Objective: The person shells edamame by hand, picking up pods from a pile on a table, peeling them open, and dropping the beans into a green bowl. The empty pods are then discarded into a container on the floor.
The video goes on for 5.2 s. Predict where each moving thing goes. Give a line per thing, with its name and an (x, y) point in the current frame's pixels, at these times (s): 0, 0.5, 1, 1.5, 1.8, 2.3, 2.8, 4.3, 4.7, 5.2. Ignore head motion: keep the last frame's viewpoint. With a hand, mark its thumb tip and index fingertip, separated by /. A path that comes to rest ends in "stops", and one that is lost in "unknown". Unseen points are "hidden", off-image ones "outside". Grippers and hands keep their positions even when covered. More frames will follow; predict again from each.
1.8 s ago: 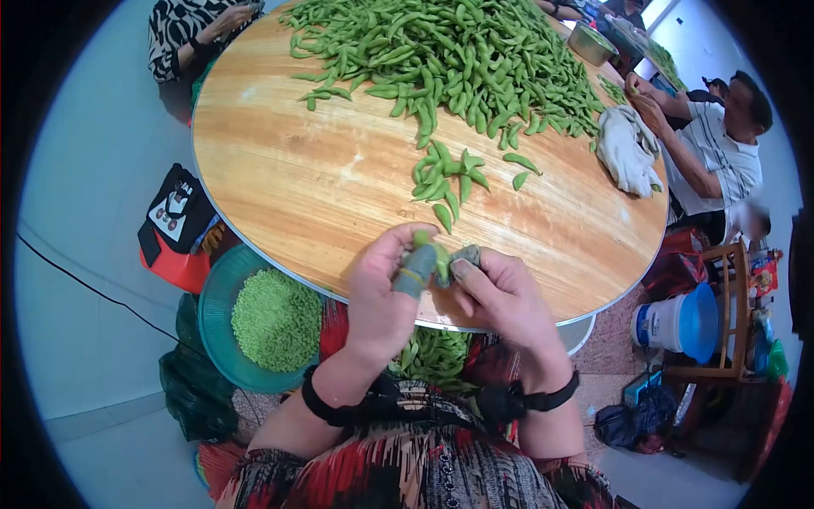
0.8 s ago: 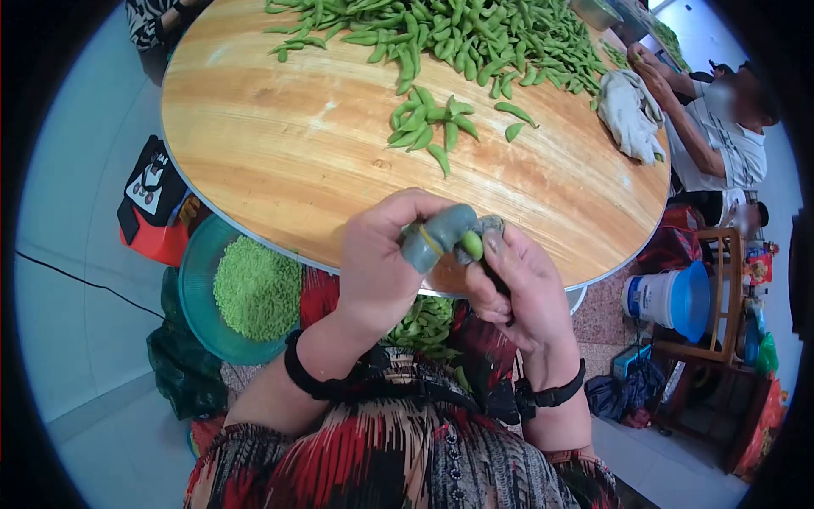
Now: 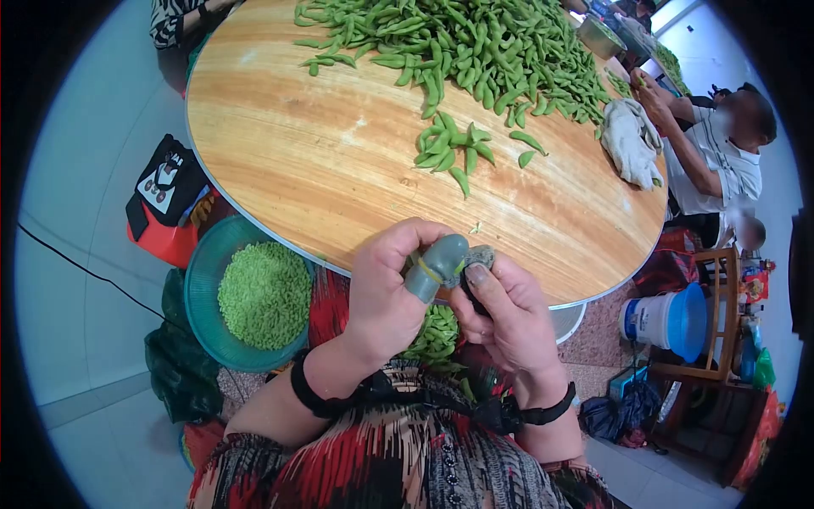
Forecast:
green edamame pod: (465, 243) (446, 235) (383, 190) hidden hidden hidden hidden hidden hidden hidden
green edamame pod: (459, 181) (459, 181) (458, 174) (476, 222) (473, 225) (466, 231) (421, 257) (455, 232) (469, 263) (501, 293)
short green edamame pod: (525, 159) (525, 159) (525, 159) (525, 159) (525, 159) (525, 159) (525, 159) (525, 159) (525, 159) (507, 165)
left hand: (454, 252)/(453, 249) (456, 254)/(452, 237) (380, 169)/(387, 164) (431, 214)/(438, 213) (456, 228)/(469, 212) (476, 246)/(486, 221) (454, 268)/(460, 242) (468, 257)/(480, 222) (457, 254)/(480, 234) (485, 253)/(494, 213)
right hand: (474, 268)/(458, 287) (477, 240)/(465, 261) (470, 177)/(479, 172) (488, 226)/(502, 220) (481, 241)/(490, 234) (491, 255)/(498, 259) (484, 234)/(496, 232) (490, 242)/(486, 268) (521, 218)/(520, 223) (522, 178)/(536, 183)

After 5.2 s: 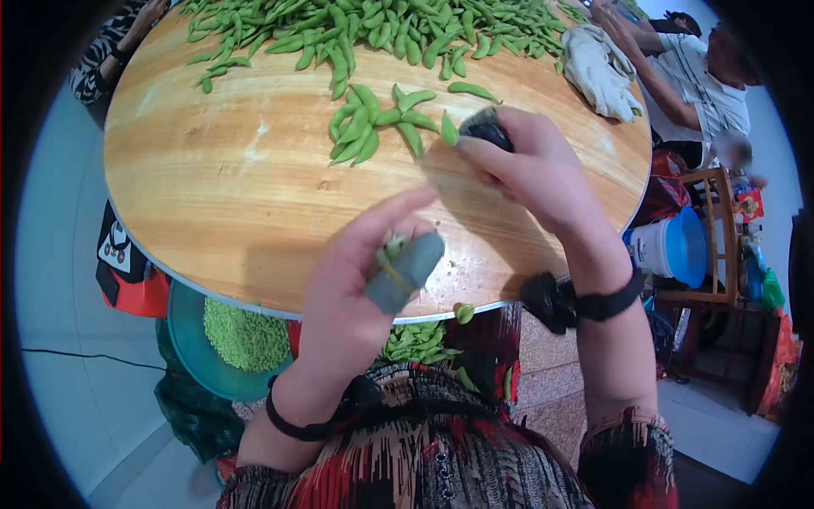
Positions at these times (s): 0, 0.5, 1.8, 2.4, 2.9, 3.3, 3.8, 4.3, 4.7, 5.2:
short green edamame pod: (449, 130) (445, 281) (450, 333) hidden hidden hidden hidden hidden hidden hidden
green edamame pod: (417, 98) (417, 98) (415, 98) (410, 261) (408, 293) (391, 213) (366, 185) (437, 281) (430, 234) (403, 196)
left hand: (433, 266)/(436, 207) (402, 279)/(415, 245) (436, 296)/(457, 274) (371, 227)/(390, 228) (409, 269)/(409, 265) (422, 239)/(414, 201) (385, 207)/(375, 158) (440, 264)/(438, 166) (386, 202)/(415, 172) (390, 229)/(391, 208)
right hand: (470, 144)/(491, 146) (495, 288)/(481, 338) (442, 95)/(446, 85) (443, 267)/(443, 303) (440, 286)/(440, 322) (434, 240)/(439, 238) (394, 221)/(400, 209) (461, 229)/(444, 219) (468, 232)/(459, 209) (419, 238)/(415, 232)

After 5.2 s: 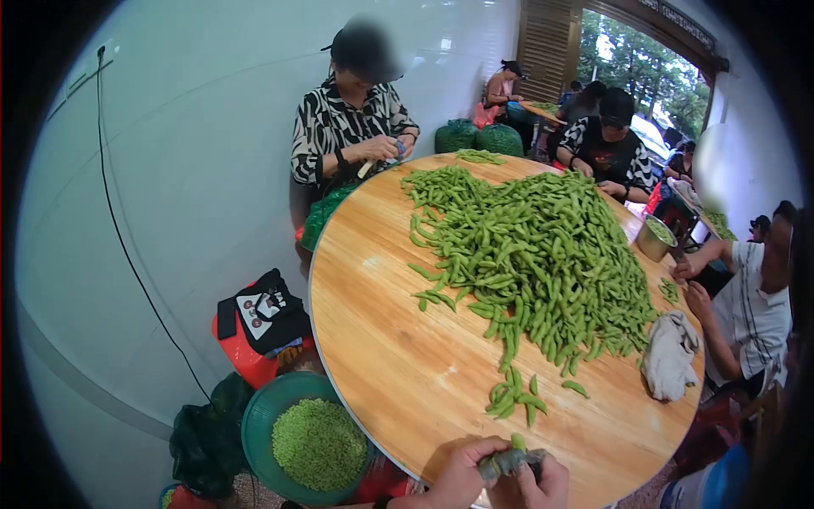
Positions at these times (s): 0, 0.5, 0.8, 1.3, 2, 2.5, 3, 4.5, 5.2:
green edamame pod: (518, 445) (510, 462) (515, 459) (512, 473) hidden hidden hidden hidden hidden
small green edamame pod: (533, 384) (533, 384) (533, 384) (533, 384) (523, 438) (512, 479) (494, 491) hidden hidden
long green edamame pod: (575, 387) (575, 387) (575, 387) (575, 387) (575, 387) (575, 387) (575, 387) (537, 440) (520, 469)
left hand: (503, 458)/(507, 448) (495, 478)/(504, 470) (519, 478)/(519, 462) (501, 484)/(518, 463) (514, 486)/(526, 461) (503, 480)/(508, 473) (503, 498)/(504, 492) (448, 494)/(468, 480) (514, 480)/(520, 471)
right hand: (519, 468)/(517, 465) (520, 476)/(511, 485) (527, 477)/(515, 481) (547, 405)/(547, 402) (528, 479)/(543, 472) (528, 491)/(515, 501) (519, 490)/(511, 499) (548, 456)/(550, 452) (538, 492)/(528, 503)

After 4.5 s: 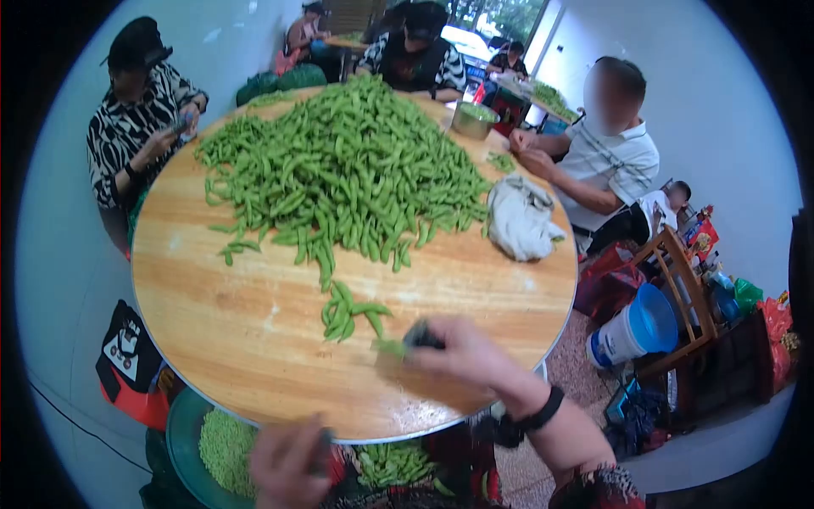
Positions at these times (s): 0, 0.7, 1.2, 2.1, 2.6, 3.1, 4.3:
long green edamame pod: (392, 347) (388, 386) (386, 392) (362, 405) hidden hidden hidden
green edamame pod: (374, 308) (374, 308) (374, 308) (374, 308) (388, 354) (397, 402) (394, 386)
left hand: (319, 444)/(319, 421) (387, 399)/(387, 388) (376, 402)/(385, 392) (351, 406)/(366, 391) (400, 432)/(396, 389) (388, 400)/(399, 393) (387, 378)/(374, 341)
right hand: (407, 359)/(413, 354) (415, 403)/(416, 419) (407, 394)/(401, 409) (388, 306)/(393, 299) (403, 375)/(412, 369) (428, 412)/(418, 429) (415, 376)/(406, 365)

